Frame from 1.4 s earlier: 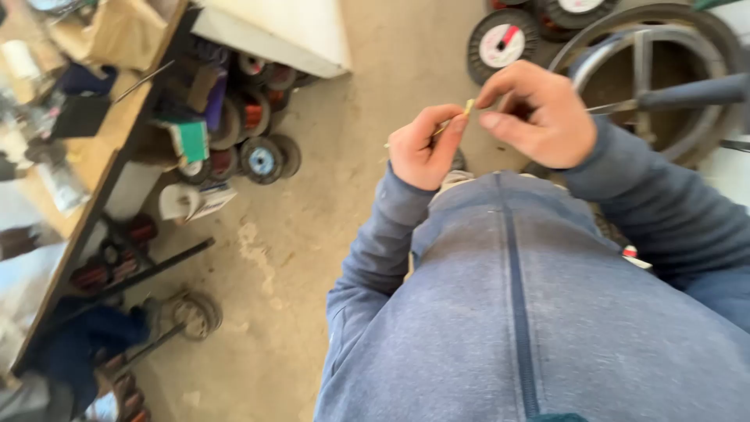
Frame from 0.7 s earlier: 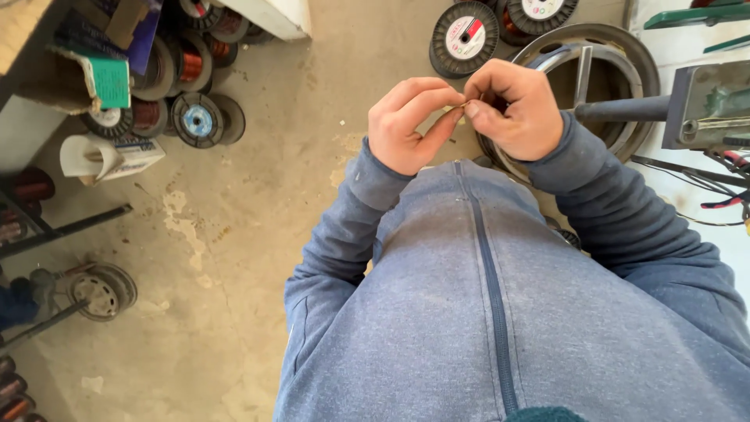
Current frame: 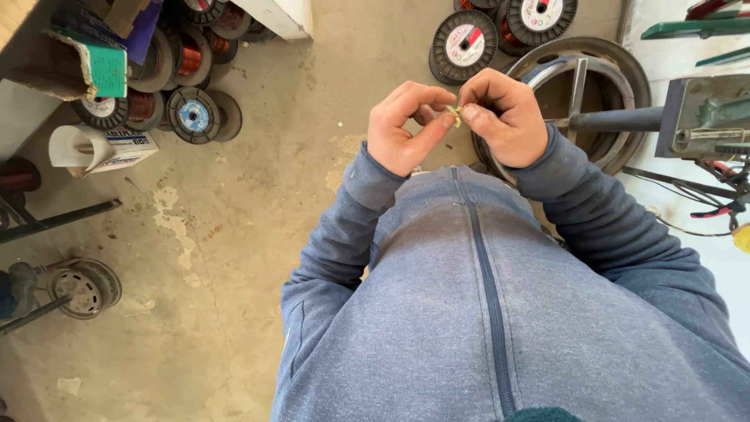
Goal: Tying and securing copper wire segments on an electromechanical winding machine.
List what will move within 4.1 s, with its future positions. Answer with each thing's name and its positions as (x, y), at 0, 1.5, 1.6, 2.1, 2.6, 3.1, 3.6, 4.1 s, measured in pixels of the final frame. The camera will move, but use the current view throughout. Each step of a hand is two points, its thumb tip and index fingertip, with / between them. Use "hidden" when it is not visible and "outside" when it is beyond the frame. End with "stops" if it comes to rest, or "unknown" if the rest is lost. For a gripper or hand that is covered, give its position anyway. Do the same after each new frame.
yellow tying string: (455, 114) (448, 116) (453, 113) (450, 100) (391, 143) hidden hidden hidden
yellow tying string: hidden hidden hidden hidden (595, 92) (518, 155) (487, 155) (498, 161)
left hand: (447, 115)/(447, 101) (442, 121)/(437, 117) (439, 124)/(436, 118) (418, 160)/(418, 156) (383, 147)/(383, 145) (521, 151)/(529, 160) (445, 158)/(450, 129) (472, 177)/(480, 179)
right hand: (469, 109)/(467, 107) (455, 117)/(456, 109) (465, 106)/(464, 104) (479, 48)/(476, 53) (608, 84)/(611, 84) (533, 148)/(541, 139) (529, 160)/(534, 153) (535, 160)/(540, 154)

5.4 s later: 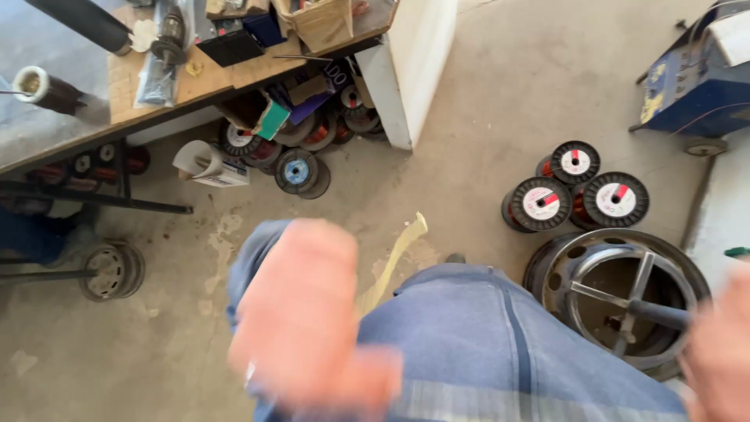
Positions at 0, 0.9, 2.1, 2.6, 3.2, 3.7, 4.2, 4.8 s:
yellow tying string: hidden (584, 279) outside outside hidden hidden hidden hidden
yellow tying string: (396, 258) outside stops
green winding form with copper coils: (747, 187) (747, 187) (747, 187) (747, 187) (747, 187) outside outside outside
left hand: (421, 366)/(359, 342) (595, 266)/(596, 268) outside outside outside outside outside outside
right hand: (623, 314)/(635, 298) (570, 296)/(570, 288) (745, 169)/(744, 173) outside outside outside outside outside

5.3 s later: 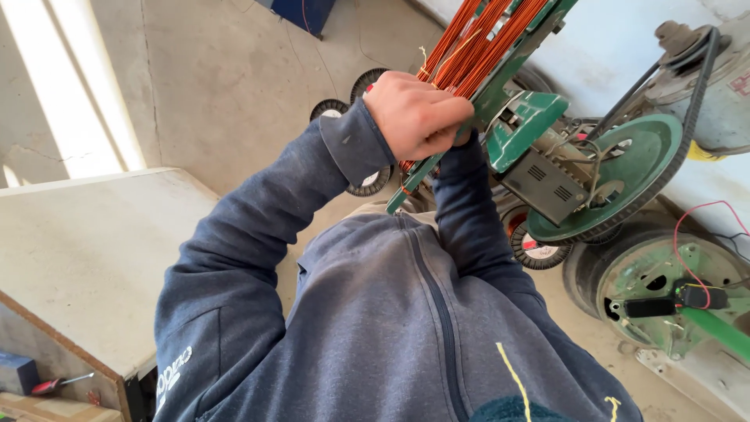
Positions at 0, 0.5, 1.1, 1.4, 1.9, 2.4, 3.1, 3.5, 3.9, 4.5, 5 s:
yellow tying string: hidden (467, 122) (442, 116) (428, 113) (403, 107) (400, 125) (391, 134) (396, 126) (397, 122) (398, 116) (398, 129)
green winding form with copper coils: (480, 64) (482, 83) (450, 82) (427, 82) (417, 105) (410, 100) stops
left hand: (447, 133)/(447, 122) (438, 115)/(440, 102) (427, 118)/(435, 105) (411, 113)/(411, 105) (399, 103)/(398, 96) (381, 123)/(384, 108) (350, 155)/(344, 152) (370, 107)/(385, 120) (396, 139)/(406, 120) (393, 130)/(401, 124) (389, 132)/(388, 122)
right hand: (433, 107)/(434, 100) (451, 126)/(439, 107) (499, 259)/(484, 238) (660, 73)/(643, 72) (413, 112)/(401, 96) (417, 119)/(412, 103) (416, 127)/(415, 109) (409, 130)/(410, 112) (380, 135)/(372, 120) (401, 121)/(399, 106) (408, 143)/(411, 126)

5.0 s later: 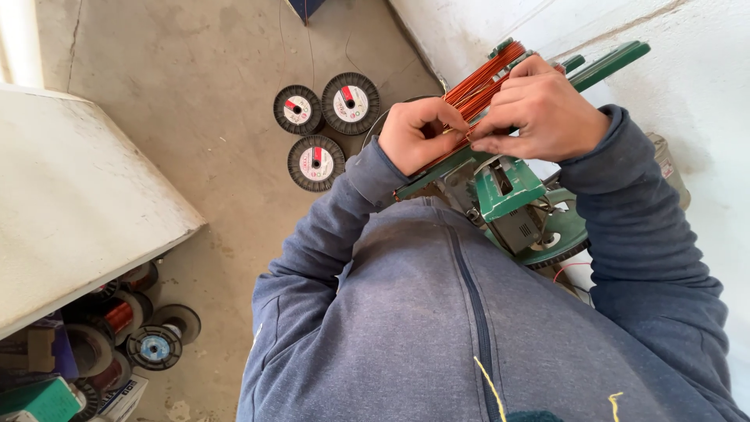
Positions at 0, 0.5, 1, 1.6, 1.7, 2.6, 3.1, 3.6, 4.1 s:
yellow tying string: (469, 135) (472, 121) (471, 117) (474, 118) (482, 124) (458, 133) (457, 137) (454, 143) (463, 131)
left hand: (455, 135)/(459, 126) (457, 140)/(469, 128) (444, 151)/(448, 146) (456, 150)/(449, 144) (458, 137)/(451, 136) (459, 147)/(448, 138) (447, 140)/(442, 135) (447, 141)/(447, 132) (448, 147)/(453, 138)
right hand: (478, 150)/(484, 135) (477, 136)/(479, 117) (485, 102)/(501, 99) (495, 104)/(508, 103) (496, 113)/(505, 108) (474, 147)/(469, 120) (472, 157)/(468, 136) (463, 138)/(453, 108) (480, 111)/(486, 106)

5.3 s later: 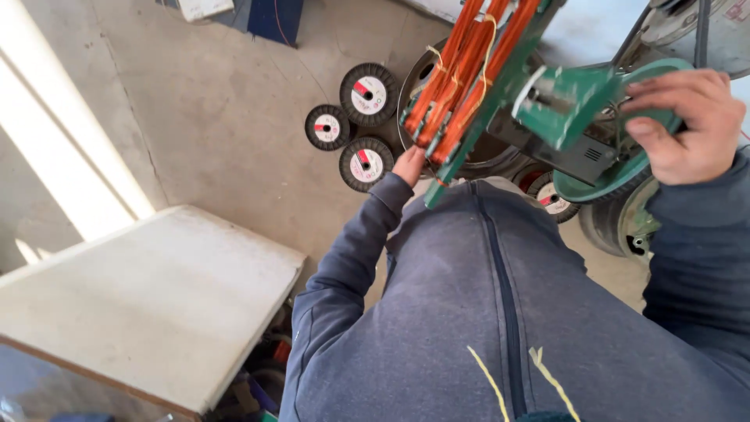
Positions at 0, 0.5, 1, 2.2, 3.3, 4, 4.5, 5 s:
yellow tying string: (491, 381) (491, 381) (491, 381) (380, 218) (399, 150) (409, 144) (417, 139) (424, 149)
green winding form with copper coils: (480, 76) (431, 106) (456, 124) (457, 135) stops
green pulley wheel: (621, 131) (597, 139) (590, 163) (566, 188) stops
black drive belt: (702, 41) (658, 96) (652, 126) hidden hidden hidden hidden hidden
left hand: (425, 147)/(434, 143) (379, 187)/(393, 183) (414, 234)/(415, 231) (356, 215)/(352, 208) (372, 144)/(376, 139) (407, 129)/(419, 143) (406, 106)/(406, 149) (370, 160)/(365, 154)
right hand: (624, 123)/(638, 109) (647, 64)/(641, 56) (658, 104)/(653, 95) (369, 230)/(383, 213) (406, 228)/(422, 224) (389, 224)/(399, 216) (381, 162)/(380, 154) (397, 177)/(388, 173)

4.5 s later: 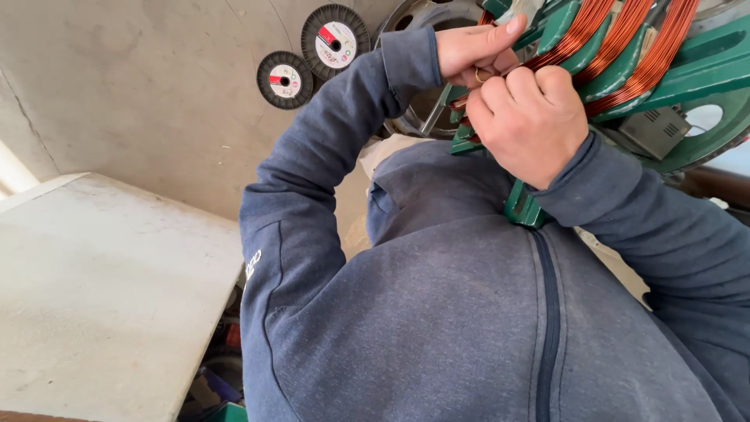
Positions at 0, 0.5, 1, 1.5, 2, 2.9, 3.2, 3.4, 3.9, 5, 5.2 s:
yellow tying string: (478, 75) (487, 87) (496, 107) (484, 107) (489, 100) (507, 112) (505, 118) (502, 128) (499, 109) stops
left hand: (513, 25)/(488, 85) (455, 99)/(448, 92) (482, 122)/(480, 122) (472, 124)/(481, 115) (474, 106)/(479, 98) (487, 110)/(491, 102) (474, 97)/(476, 95) (485, 106)/(492, 102) (493, 128)/(511, 114) (488, 120)/(493, 109) (494, 117)/(494, 107)
right hand: (487, 100)/(487, 89) (515, 120)/(506, 114) (510, 121)/(505, 118) (498, 113)/(487, 92) (506, 104)/(511, 110) (529, 128)/(529, 131) (537, 132)/(550, 150) (536, 134)/(545, 150) (513, 131)/(519, 138) (524, 113)/(513, 88) (523, 99)/(520, 67)

